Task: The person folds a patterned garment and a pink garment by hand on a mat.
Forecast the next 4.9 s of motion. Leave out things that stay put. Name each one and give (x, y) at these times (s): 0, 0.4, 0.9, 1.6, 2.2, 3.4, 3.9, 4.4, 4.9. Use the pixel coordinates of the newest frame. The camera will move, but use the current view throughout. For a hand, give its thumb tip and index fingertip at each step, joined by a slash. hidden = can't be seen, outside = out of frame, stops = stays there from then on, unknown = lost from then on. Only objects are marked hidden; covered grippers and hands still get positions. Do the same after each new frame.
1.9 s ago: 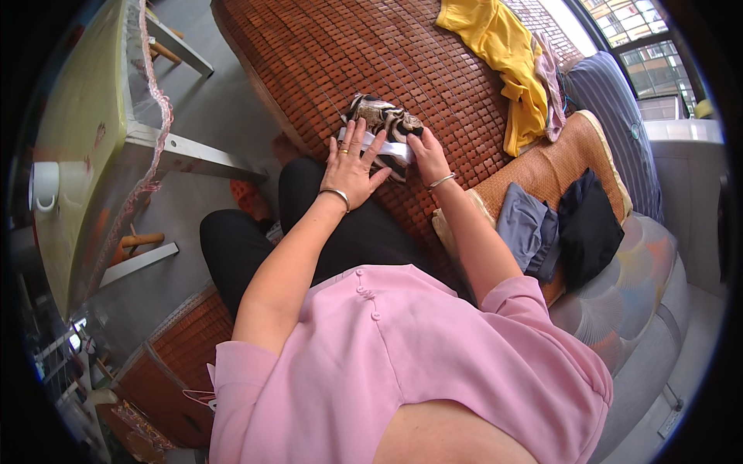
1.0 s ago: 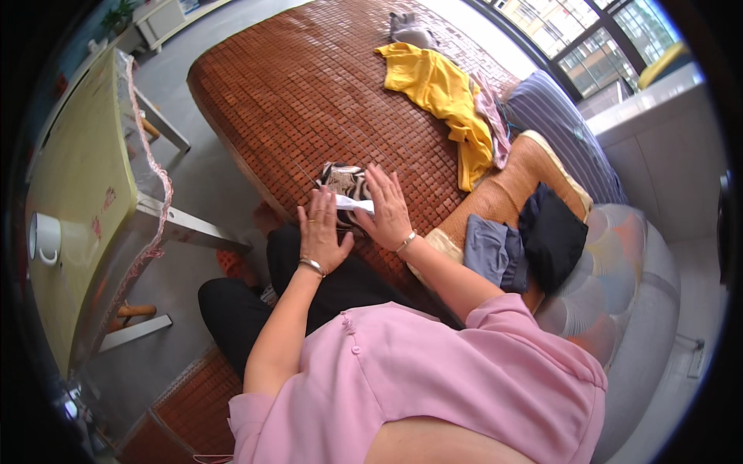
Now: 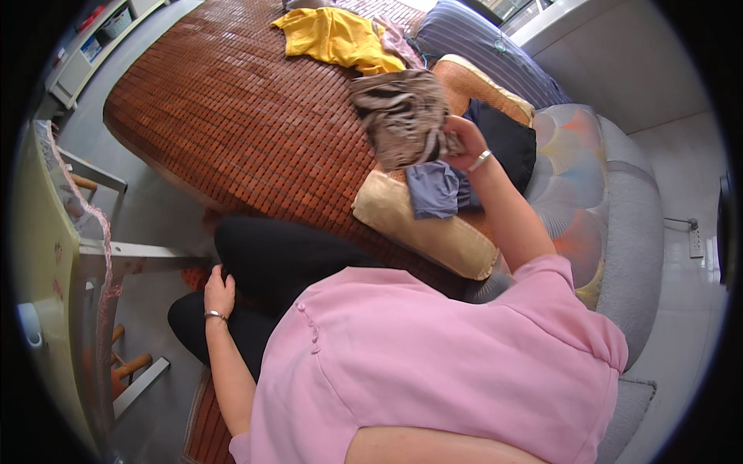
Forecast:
brown patterned garment: (401, 116) (443, 113) stops
pink underwear: (397, 42) (397, 42) (397, 42) (397, 39) (280, 135) (261, 242) (236, 245) (246, 247) (247, 266)
blue clothes hanger: hidden (417, 46) (417, 46) (419, 37) (265, 84) (440, 83) (513, 120) (491, 130) (452, 118)
left hand: (229, 274)/(222, 264) (229, 283)/(224, 275) (229, 292)/(225, 281) (233, 292)/(231, 285) (179, 223)/(155, 206) (260, 325)/(238, 332) (264, 307)/(248, 312) (267, 304)/(252, 307) (248, 302)/(237, 303)
right hand: (440, 124)/(422, 115) (460, 124)/(451, 121) (419, 122)/(425, 107) (422, 53)/(418, 57) (375, 107)/(367, 108) (474, 73)/(467, 75) (553, 120)/(539, 131) (526, 133)/(518, 137) (294, 263)/(278, 258)

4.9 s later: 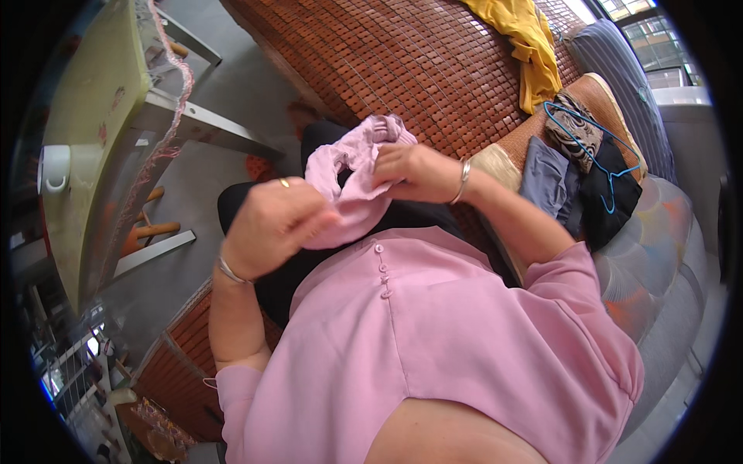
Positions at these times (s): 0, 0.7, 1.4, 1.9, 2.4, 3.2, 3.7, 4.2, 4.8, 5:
pink underwear: (354, 180) (348, 103) (351, 158) (349, 153) (360, 68) (411, 19) (426, 45) (410, 69) (409, 68) (406, 76)
left hand: (336, 219)/(320, 214) (267, 159)/(258, 161) (280, 200)/(263, 192) (249, 220)/(232, 204) (209, 70)/(196, 65) outside (322, 18)/(328, 14) (354, 39)/(355, 29) (402, 87)/(390, 52) (393, 81)/(375, 47)
right hand: (389, 197)/(376, 185) (462, 129)/(458, 119) (440, 201)/(438, 198) (482, 158)/(480, 151) (526, 39)/(521, 23) (538, 12)/(543, 10) (450, 117)/(444, 108) (459, 44)/(465, 45) (434, 28)/(442, 8) (433, 65)/(443, 42)

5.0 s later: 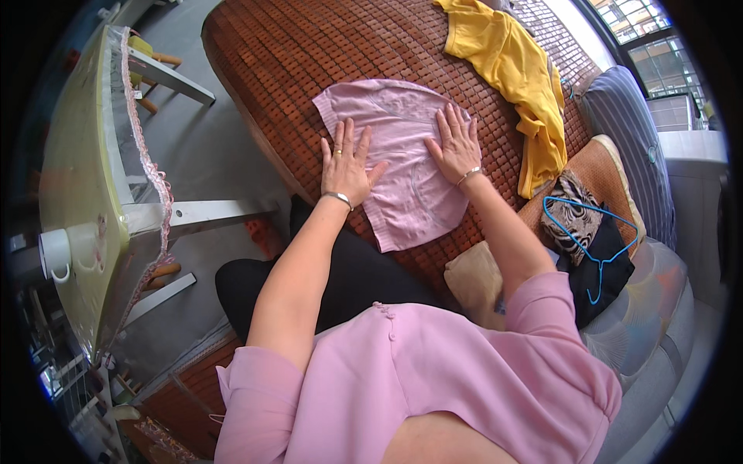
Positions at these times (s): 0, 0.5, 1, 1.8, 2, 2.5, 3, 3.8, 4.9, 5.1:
pink underwear: (397, 160) (399, 157) (406, 154) (402, 141) (394, 136) (396, 138) (396, 134) (403, 154) (404, 154) (392, 156)
left hand: (384, 162)/(365, 123) (359, 116)/(346, 82) (399, 262)/(401, 246) (367, 170)/(369, 170) (356, 159)/(353, 152) (356, 161)/(354, 153) (390, 199)/(387, 160) (337, 144)/(340, 137) (381, 171)/(370, 137) (358, 171)/(353, 134)
right hand: (428, 139)/(441, 109) (376, 106)/(378, 76) (495, 164)/(485, 157) (474, 155)/(473, 152) (460, 145)/(459, 138) (464, 141)/(472, 133) (408, 163)/(412, 137) (432, 108)/(432, 105) (390, 146)/(399, 116) (399, 166)/(409, 134)

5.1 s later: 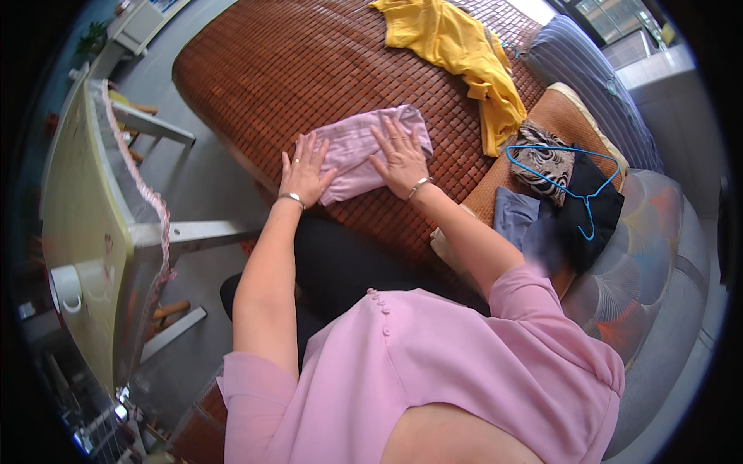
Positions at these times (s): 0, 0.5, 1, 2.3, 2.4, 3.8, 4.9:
left hand: (335, 171)/(325, 139) (320, 166)/(301, 173) (318, 164)/(300, 172) (363, 180)/(349, 173) (366, 184)/(352, 173) (370, 175)/(358, 157) (341, 158)/(338, 161)
right hand: (370, 157)/(372, 127) (342, 191)/(337, 164) (333, 195)/(327, 169) (363, 140)/(367, 137) (361, 138)/(365, 134) (398, 145)/(413, 138) (365, 160)/(356, 159)

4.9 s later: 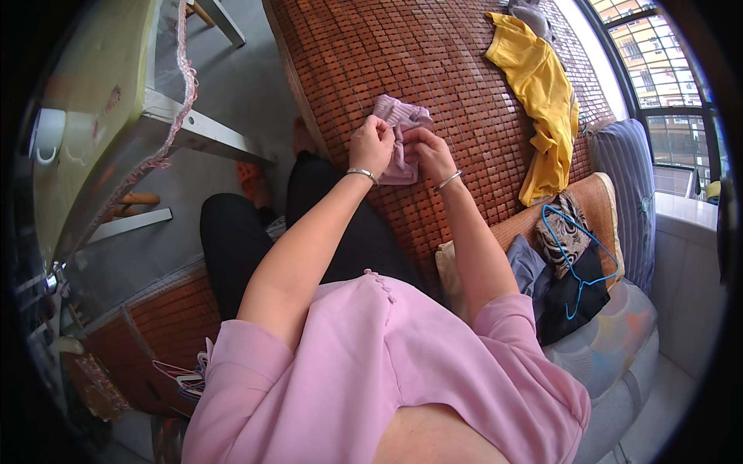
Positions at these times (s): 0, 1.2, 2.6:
left hand: (390, 129)/(385, 131) (393, 144)/(385, 137) (385, 158)/(384, 149)
right hand: (411, 143)/(403, 138) (407, 133)/(399, 119) (404, 126)/(402, 131)

